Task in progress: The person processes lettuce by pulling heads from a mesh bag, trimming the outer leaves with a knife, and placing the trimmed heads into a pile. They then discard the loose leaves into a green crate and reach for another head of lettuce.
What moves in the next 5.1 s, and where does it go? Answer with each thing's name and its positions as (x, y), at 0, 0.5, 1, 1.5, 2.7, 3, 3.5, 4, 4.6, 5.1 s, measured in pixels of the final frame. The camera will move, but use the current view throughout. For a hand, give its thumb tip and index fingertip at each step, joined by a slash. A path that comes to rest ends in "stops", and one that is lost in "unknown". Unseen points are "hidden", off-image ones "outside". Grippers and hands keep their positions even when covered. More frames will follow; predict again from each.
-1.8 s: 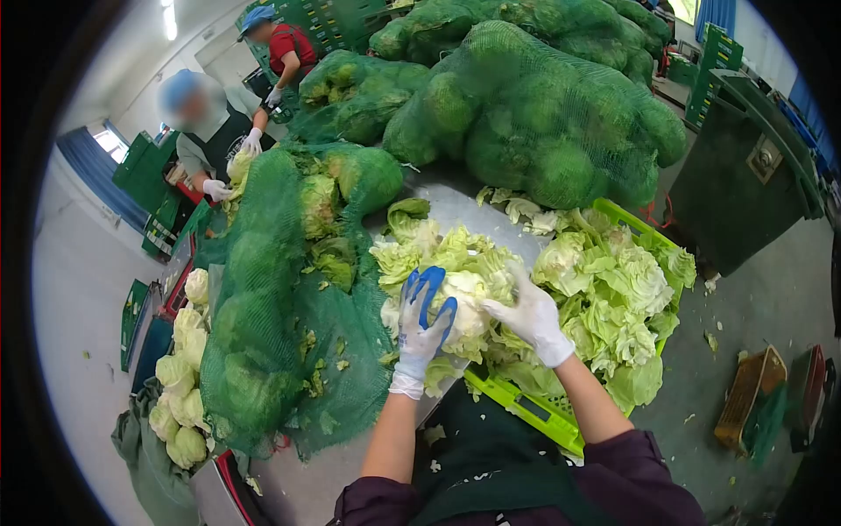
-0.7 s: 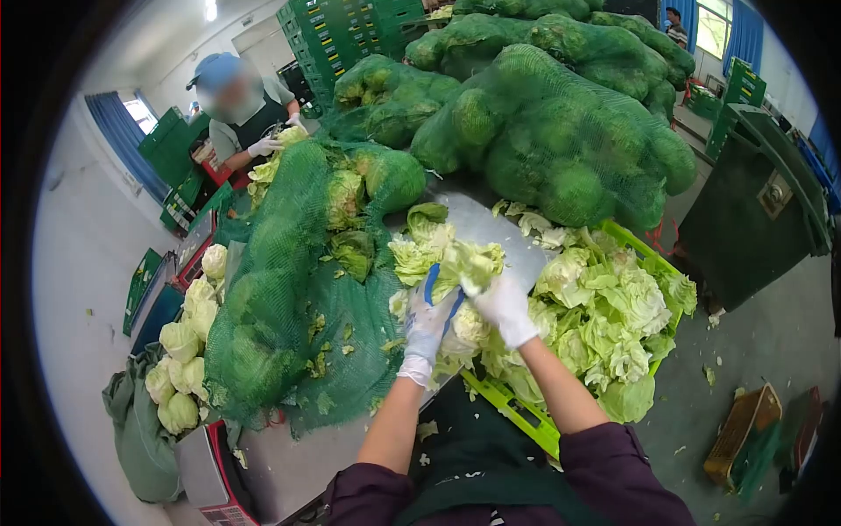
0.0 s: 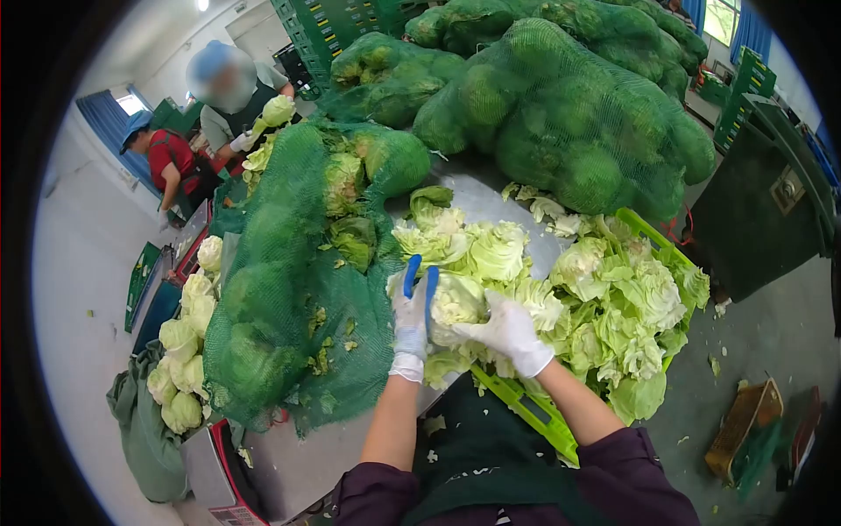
small pale lettuce head: (449, 308) (457, 308) (471, 299) (469, 302) (443, 306) (386, 306) (397, 316) (409, 321) (417, 343) (412, 331)
curved knife: (502, 245) (508, 250) (516, 254) (501, 267) (479, 263) (452, 294) (394, 357) (455, 308) (496, 254) (519, 250)
bunch of loose lettuce leaves: (470, 256) (470, 256) (470, 256) (470, 256) (470, 256) (477, 254) (489, 240) stops
left hand: (426, 275)/(419, 260) (442, 277)/(434, 259) (452, 269)/(445, 261) (456, 273)/(451, 261) (462, 325)/(427, 279) (334, 313)/(362, 286) (342, 332)/(376, 299) (358, 336)/(398, 303) (369, 361)/(386, 312) (359, 347)/(390, 313)
right hand: (460, 327)/(483, 302) (486, 305)/(522, 263) (514, 274)/(523, 265) (500, 295)/(510, 295) (473, 283)/(481, 284) (498, 263)/(504, 263) (422, 355)/(419, 314) (460, 325)/(473, 283) (483, 296)/(500, 266) (507, 307)/(507, 303)

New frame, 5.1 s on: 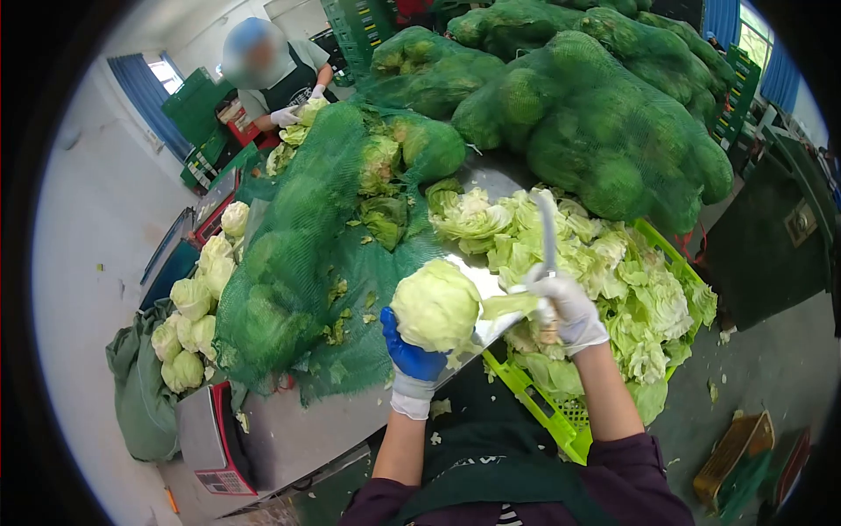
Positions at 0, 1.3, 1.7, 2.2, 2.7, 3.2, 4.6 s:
small pale lettuce head: (435, 308) (162, 327) (169, 339) stops
curved knife: (548, 237) hidden hidden (511, 205) (627, 276) hidden (391, 346)
bunch of loose lettuce leaves: (515, 237) (515, 237) (515, 237) (515, 237) (556, 266) (616, 326) (615, 324)
left hand: (385, 313)/(417, 285) (141, 342)/(149, 318) (151, 319)/(152, 311) (414, 288)/(425, 253) (567, 251)/(555, 215) (610, 414)/(635, 381) (184, 288)/(180, 287)
right hand: (532, 288)/(532, 285) (514, 291)/(524, 251) (500, 285)/(518, 251) (518, 225)/(542, 206) (612, 275)/(626, 286) (667, 368)/(658, 374) (413, 372)/(399, 313)

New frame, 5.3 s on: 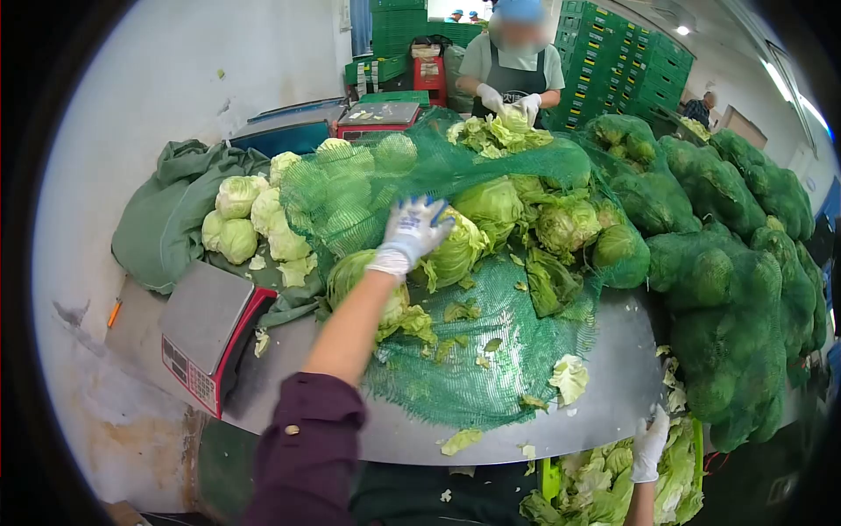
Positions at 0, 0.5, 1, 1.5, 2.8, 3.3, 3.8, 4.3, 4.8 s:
curved knife: (553, 390) (582, 376) (595, 392) (628, 395) (604, 435) hidden hidden hidden hidden
large green lettuce head: (444, 247) (506, 333) (544, 397) (574, 413) (558, 393) (575, 422) (596, 434) (577, 388) (599, 393)
left hand: (448, 222)/(438, 201) (514, 333)/(522, 285) (562, 456)/(591, 426) (608, 428)/(612, 379) (587, 352)/(587, 338) (594, 421)/(605, 378) (621, 442)/(632, 399) (582, 352)/(581, 333) (646, 393)/(648, 358)
right hand: (645, 425)/(663, 399) (577, 391)/(610, 365) (581, 416)/(566, 418) (610, 430)/(617, 414) (596, 455)/(601, 457) (584, 470)/(591, 467) (597, 477)/(610, 467) (603, 441)/(611, 437) (612, 438)/(617, 433)

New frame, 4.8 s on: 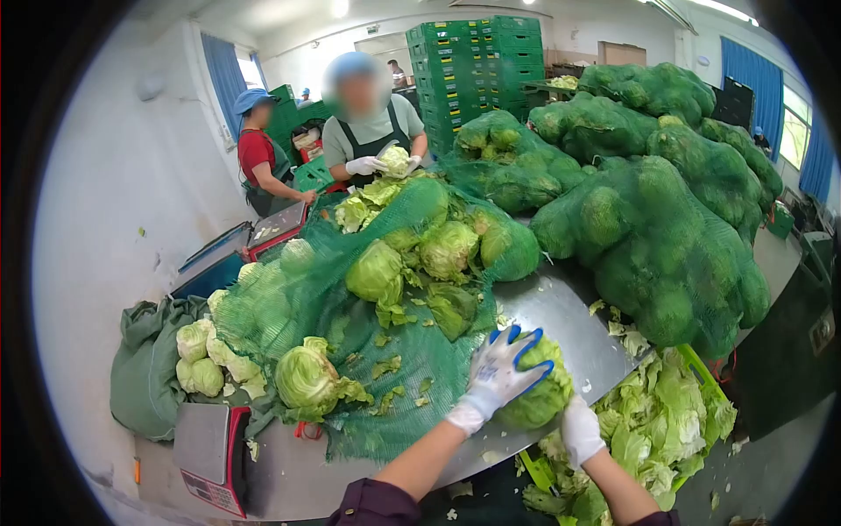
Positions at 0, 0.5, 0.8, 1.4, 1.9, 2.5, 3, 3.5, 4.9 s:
curved knife: hidden hidden (541, 362) (543, 346) (563, 349) (564, 362) (550, 357) (538, 353) (551, 324)
large green lettuce head: (524, 381) (520, 372) (511, 379) (495, 401) (512, 376) (544, 388) (513, 395) (517, 388) (483, 387)
left hand: (550, 366)/(539, 333) (523, 337)/(518, 315) (499, 348)/(493, 325) (481, 374)/(475, 343) (488, 382)/(471, 334) (553, 399)/(553, 353) (493, 399)/(485, 353) (521, 385)/(511, 357) (455, 384)/(441, 362)
right hand: (567, 413)/(572, 406) (552, 405)/(556, 398) (526, 400)/(534, 394) (553, 371)/(554, 369) (544, 383)/(546, 367) (574, 383)/(583, 370) (584, 383)/(599, 369) (549, 375)/(558, 374) (527, 353)/(552, 344)

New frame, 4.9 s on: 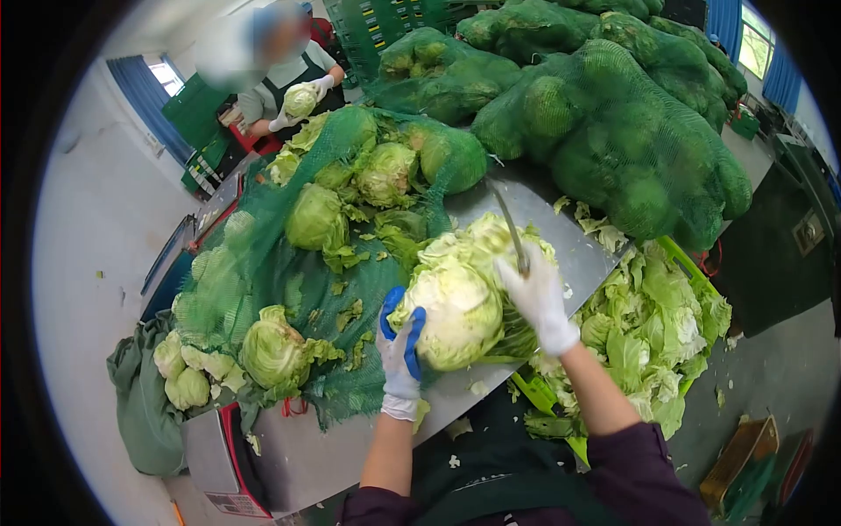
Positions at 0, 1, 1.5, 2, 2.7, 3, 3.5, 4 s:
curved knife: (510, 229) (526, 249) hidden hidden (534, 247) (539, 248) (545, 249) (540, 296)
large green lettuce head: (449, 314) (508, 297) (497, 310) (503, 314) (500, 309) (499, 304) (519, 302) (498, 323)
left hand: (418, 319)/(398, 297) (511, 293)/(493, 261) (511, 295)/(490, 255) (520, 313)/(505, 275) (485, 335)/(467, 304) (505, 280)/(490, 254) (524, 299)/(517, 280) (481, 294)/(468, 258)
right hand: (489, 267)/(517, 251) (541, 259)/(545, 269) (516, 285)/(548, 253) (523, 264)/(529, 263) (526, 285)/(527, 277) (532, 288)/(564, 265) (551, 254)/(561, 271) (530, 329)/(552, 303)

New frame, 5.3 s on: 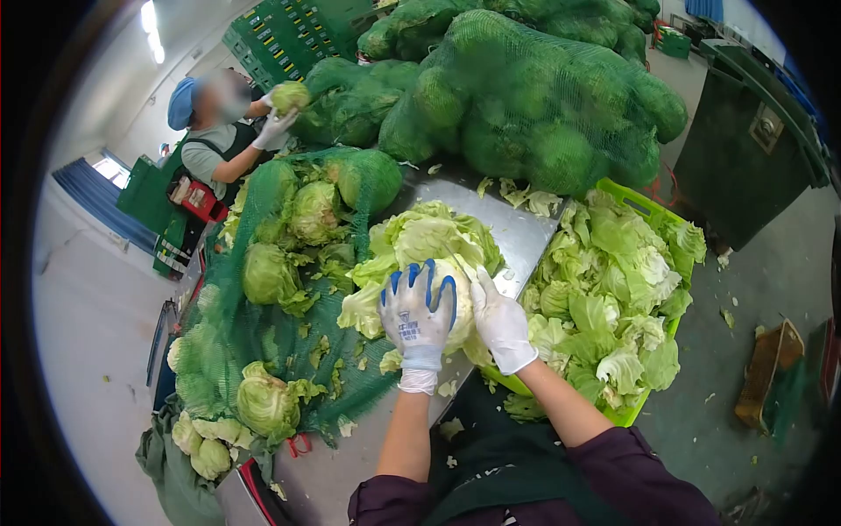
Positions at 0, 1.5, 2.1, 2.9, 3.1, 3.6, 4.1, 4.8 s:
curved knife: (467, 270) (469, 236) (453, 244) (471, 267) (488, 255) (441, 257) hidden hidden
large green lettuce head: (438, 302) (433, 303) (421, 349) (429, 359) (411, 329) (394, 325) (372, 330) (355, 352)
left hand: (447, 283)/(429, 262) (461, 284)/(440, 264) (449, 353)/(439, 320) (436, 380)/(385, 349) (397, 333)/(375, 297) (425, 327)/(383, 286) (394, 349)/(343, 320) (315, 368)/(332, 338)
right hand: (473, 287)/(484, 274) (462, 255)/(469, 256) (456, 262)/(462, 257) (452, 319)/(462, 300) (452, 303)/(463, 279) (430, 294)/(448, 280) (402, 325)/(425, 261) (427, 248)/(434, 249)

